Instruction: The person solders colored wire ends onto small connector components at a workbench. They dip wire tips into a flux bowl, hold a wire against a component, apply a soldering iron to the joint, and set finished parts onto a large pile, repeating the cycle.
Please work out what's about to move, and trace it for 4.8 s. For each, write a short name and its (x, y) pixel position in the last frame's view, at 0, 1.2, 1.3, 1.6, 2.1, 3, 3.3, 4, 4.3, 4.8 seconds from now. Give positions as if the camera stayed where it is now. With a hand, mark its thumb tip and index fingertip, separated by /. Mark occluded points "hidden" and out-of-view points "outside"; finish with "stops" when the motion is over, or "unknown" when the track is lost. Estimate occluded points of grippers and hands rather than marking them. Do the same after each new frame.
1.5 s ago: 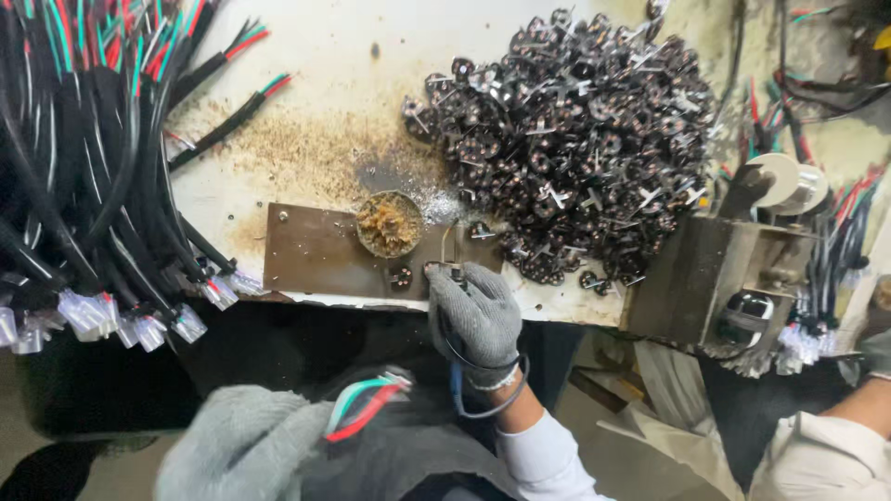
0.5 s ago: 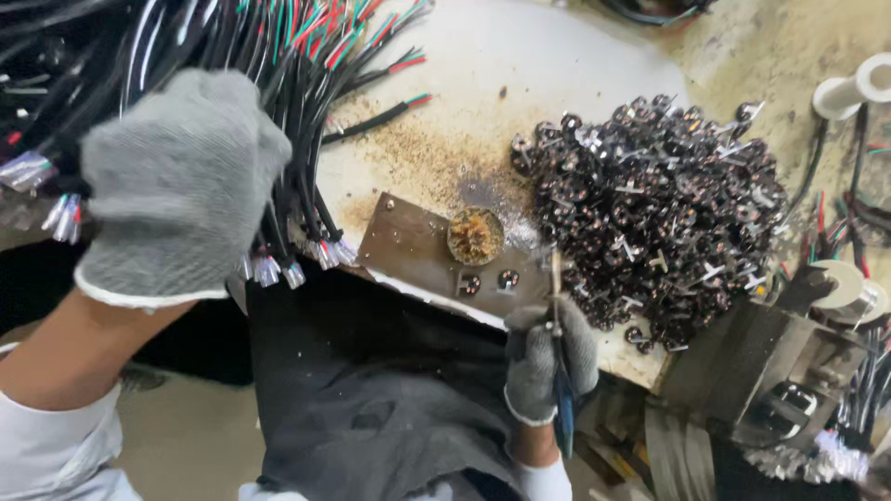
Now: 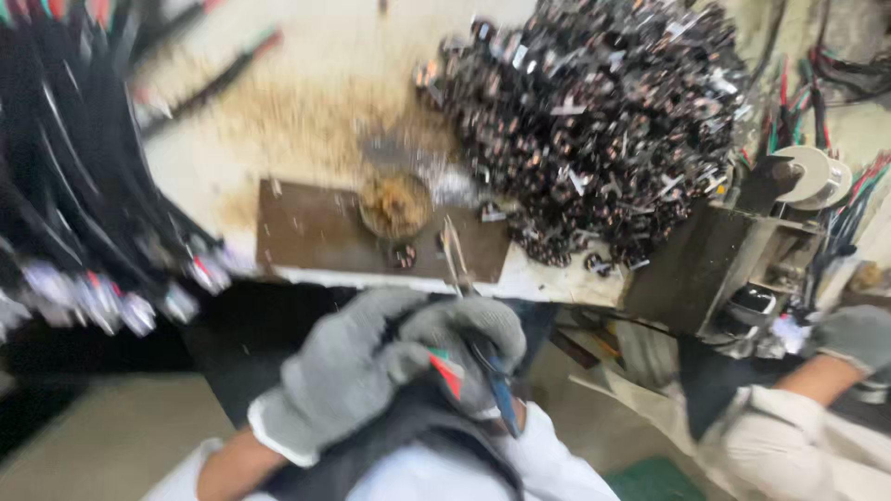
blue-handled soldering iron: (479, 327) (489, 318) (490, 321) (496, 324) (495, 322) (479, 301) (484, 308) (478, 365) (480, 359) (486, 351)
black cable with colored wires: (439, 367) (387, 381) (388, 335) (402, 331) (405, 324) (343, 292) (365, 289) (393, 284) stops
left hand: (410, 347)/(401, 314) (411, 362)/(403, 359) (411, 340)/(391, 335) (406, 335)/(400, 331) (411, 328)/(406, 323) (363, 275)/(356, 275) (379, 282)/(371, 273) (393, 300)/(382, 288) stops
right hand: (532, 336)/(501, 326) (429, 331)/(466, 273) (429, 328)/(472, 277) (436, 325)/(482, 282) (437, 320)/(485, 271) (432, 270)/(450, 255) (448, 304)/(485, 275) (444, 356)/(459, 330) (442, 349)/(454, 321) (455, 349)/(461, 322)

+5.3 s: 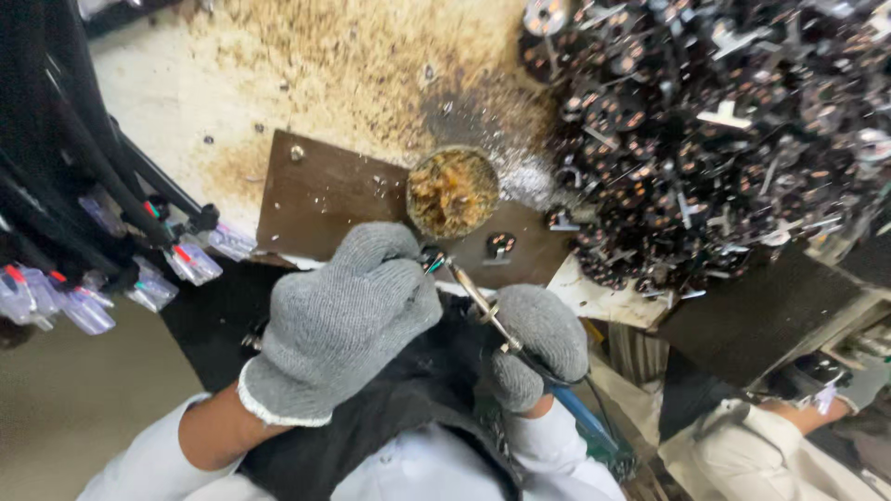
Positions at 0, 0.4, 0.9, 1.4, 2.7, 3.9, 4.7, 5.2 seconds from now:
blue-handled soldering iron: (526, 358) (499, 366) (535, 338) (520, 350) (564, 304) (481, 351) (524, 333) (522, 330)
black cable with colored wires: (429, 267) (427, 273) (428, 264) (429, 266) (430, 266) (415, 297) (437, 323) (448, 334)
small round black connector: (433, 257) (431, 261) (433, 256) (432, 258) (433, 260) (430, 286) (452, 304) (444, 298)
small round black connector: (500, 245) (500, 245) (500, 245) (500, 245) (529, 229) hidden hidden hidden
left hand: (429, 288)/(409, 287) (431, 293)/(412, 288) (431, 291)/(412, 282) (431, 292)/(414, 282) (432, 285)/(414, 282) (394, 332)/(415, 311) (435, 359)/(431, 335) (440, 350)/(439, 331)
right hand: (485, 349)/(497, 313) (461, 359)/(481, 327) (482, 330)/(486, 305) (480, 326)/(487, 300) (542, 312)/(589, 286) (473, 326)/(471, 318) (458, 332)/(515, 308) (460, 336)/(547, 277)

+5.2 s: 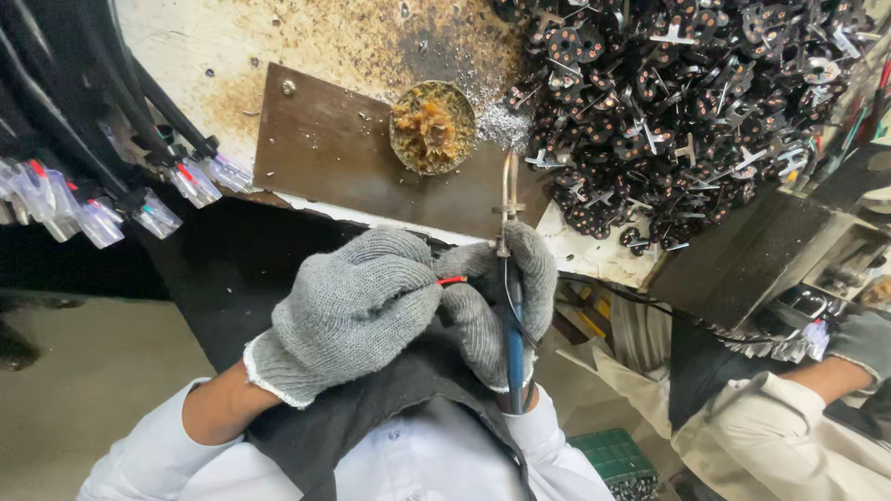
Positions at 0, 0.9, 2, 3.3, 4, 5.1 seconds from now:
blue-handled soldering iron: (511, 278) (468, 267) (446, 260) (525, 296) (492, 334) (500, 329)
black cable with colored wires: (439, 283) (402, 231) (395, 196) (405, 224) (406, 227) (408, 231)
small round black connector: (431, 241) (415, 230) hidden (411, 214) (412, 222) (411, 227)
left hand: (432, 296)/(429, 276) (394, 225)/(388, 226) (415, 198)/(401, 207) (409, 235)/(395, 239) (415, 246)/(398, 241) (413, 253)/(393, 242)
right hand: (452, 290)/(531, 225) (416, 256)/(437, 237) (394, 237)/(419, 227) (470, 266)/(463, 253) (452, 306)/(453, 288) (473, 290)/(478, 272)

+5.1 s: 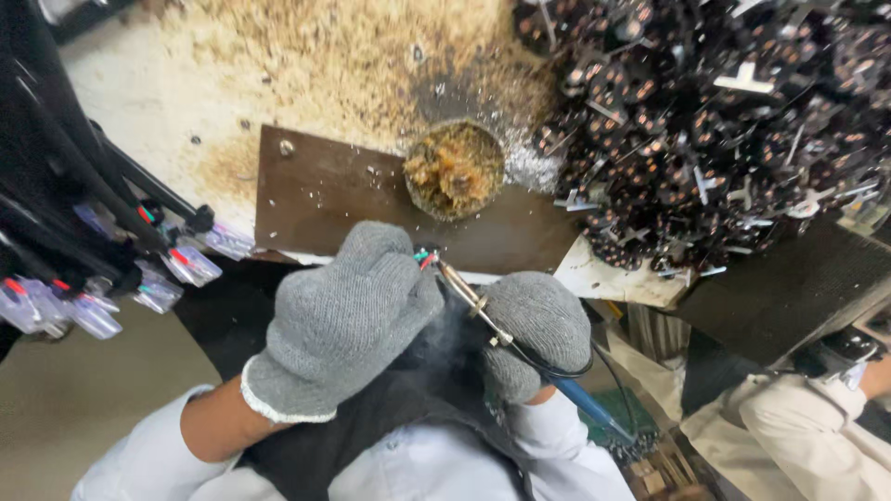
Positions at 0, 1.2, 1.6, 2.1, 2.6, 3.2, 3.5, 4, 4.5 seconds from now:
blue-handled soldering iron: (518, 352) (493, 342) (700, 412) (603, 234) (602, 282) (510, 290) (488, 260) (490, 289) (599, 331)
black cable with colored wires: (423, 262) (423, 257) (427, 254) (424, 250) (420, 255) (427, 247) (398, 238) hidden hidden
small round black connector: (426, 257) (427, 248) (429, 243) (432, 241) (429, 244) (435, 242) (430, 226) hidden hidden
left hand: (428, 284)/(407, 275) (432, 275)/(410, 263) (432, 270)/(412, 261) (430, 261)/(406, 261) (430, 263)/(407, 264) (429, 260)/(414, 250) (401, 259)/(379, 234) outside outside
right hand: (491, 310)/(496, 290) (471, 339)/(474, 309) (602, 322)/(591, 302) (558, 211)/(562, 185) (550, 195)/(588, 179) (499, 250)/(505, 236) (479, 256)/(473, 237) (474, 254)/(516, 229) (545, 282)/(563, 241)

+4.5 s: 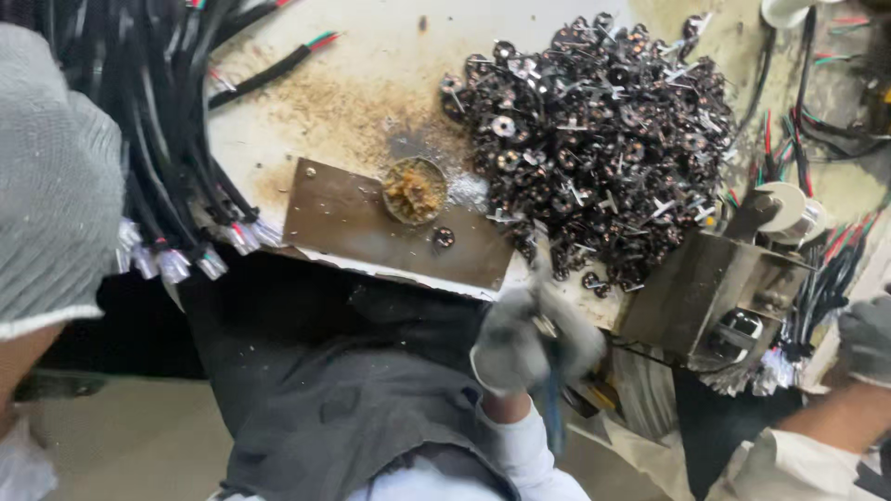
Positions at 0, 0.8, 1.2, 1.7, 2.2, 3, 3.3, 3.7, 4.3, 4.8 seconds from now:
blue-handled soldering iron: (548, 341) (481, 316) (500, 315) (500, 330) (504, 329) (497, 336) (505, 333) (509, 305) (463, 300) (511, 359)
black cable with colored wires: hidden (419, 310) (432, 310) (409, 329) (420, 340) (399, 341) (396, 328) (404, 295) (380, 260) (409, 271)
small round black connector: (443, 238) (443, 238) (443, 238) (443, 238) (443, 238) (443, 238) (443, 238) (443, 238) (443, 238) (410, 232)
left hand: (87, 133)/(68, 74) (411, 319)/(406, 305) (415, 322)/(414, 322) (413, 364)/(398, 347) (416, 336)/(412, 323) (419, 362)/(405, 347) (423, 330)/(413, 309) (411, 296)/(405, 285) (379, 265)/(375, 256) (404, 287)/(397, 266)
right hand: (500, 303)/(510, 270) (431, 321)/(475, 282) (442, 327)/(488, 289) (442, 336)/(474, 307) (443, 336)/(488, 298) (440, 346)/(485, 306) (444, 332)/(493, 296) (465, 295)/(518, 272) (429, 284)/(455, 266) (468, 326)/(474, 330)

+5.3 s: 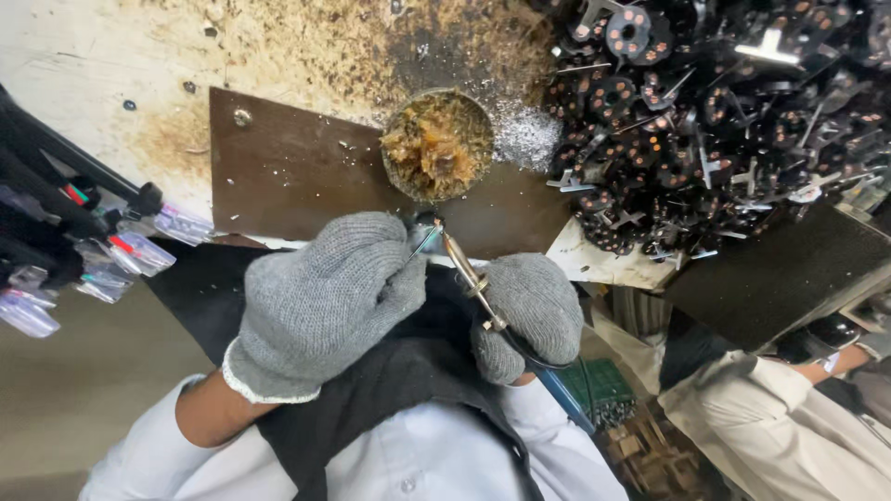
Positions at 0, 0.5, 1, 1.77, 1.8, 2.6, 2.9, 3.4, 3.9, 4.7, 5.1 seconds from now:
blue-handled soldering iron: (512, 338) (534, 322) (525, 319) (496, 337) (501, 333) (522, 315) (539, 299) (598, 302) (576, 289) (470, 312) (482, 297)
black cable with colored wires: (418, 248) (420, 244) (420, 239) (419, 243) (420, 241) (420, 236) (419, 236) (415, 239) (419, 241) (409, 258) (419, 269)
small round black connector: (426, 223) (427, 227) (426, 235) (426, 230) (428, 233) (424, 237) (428, 248) (420, 253) (420, 246) (430, 295) (443, 316)
left hand: (415, 265)/(402, 244) (417, 268)/(403, 243) (418, 263)/(402, 245) (413, 260)/(401, 247) (414, 260)/(401, 246) (420, 258)/(402, 250) (419, 249)/(403, 242) (418, 247)/(399, 247) (417, 263)/(399, 257) (401, 304)/(405, 272) (417, 315)/(414, 290)
right hand: (477, 299)/(480, 278) (485, 291)/(489, 276) (481, 291)/(484, 272) (475, 300)/(481, 276) (476, 301)/(481, 277) (477, 301)/(481, 273) (495, 290)/(500, 265) (522, 277)/(519, 255) (456, 260)/(459, 242) (448, 302)/(466, 294) (427, 301)/(448, 280)

